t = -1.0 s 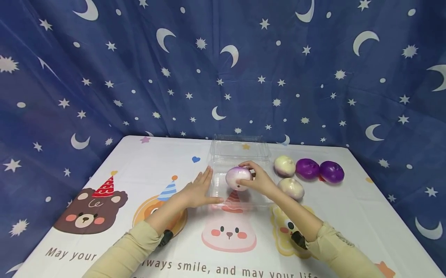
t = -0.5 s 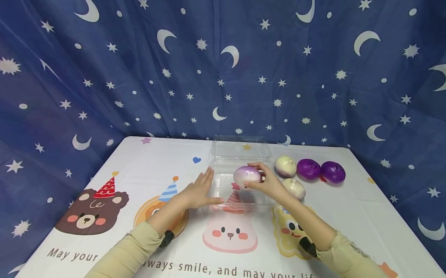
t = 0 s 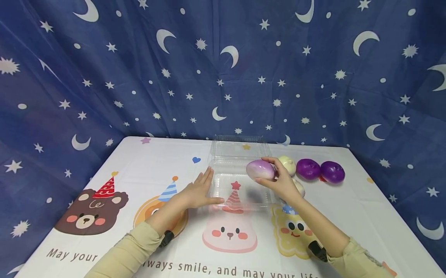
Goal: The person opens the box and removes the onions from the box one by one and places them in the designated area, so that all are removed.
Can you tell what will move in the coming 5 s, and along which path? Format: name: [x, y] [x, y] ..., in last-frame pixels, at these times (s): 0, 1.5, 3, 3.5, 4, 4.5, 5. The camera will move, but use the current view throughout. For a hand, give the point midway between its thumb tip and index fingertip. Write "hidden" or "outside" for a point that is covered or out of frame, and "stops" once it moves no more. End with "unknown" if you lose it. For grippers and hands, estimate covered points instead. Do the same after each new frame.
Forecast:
light purple onion: [260, 171] [285, 167] [313, 177] [316, 182] [317, 186] [316, 190] [315, 191]
right hand: [258, 169] [285, 160] [311, 174] [314, 182] [316, 186] [314, 190] [312, 190]

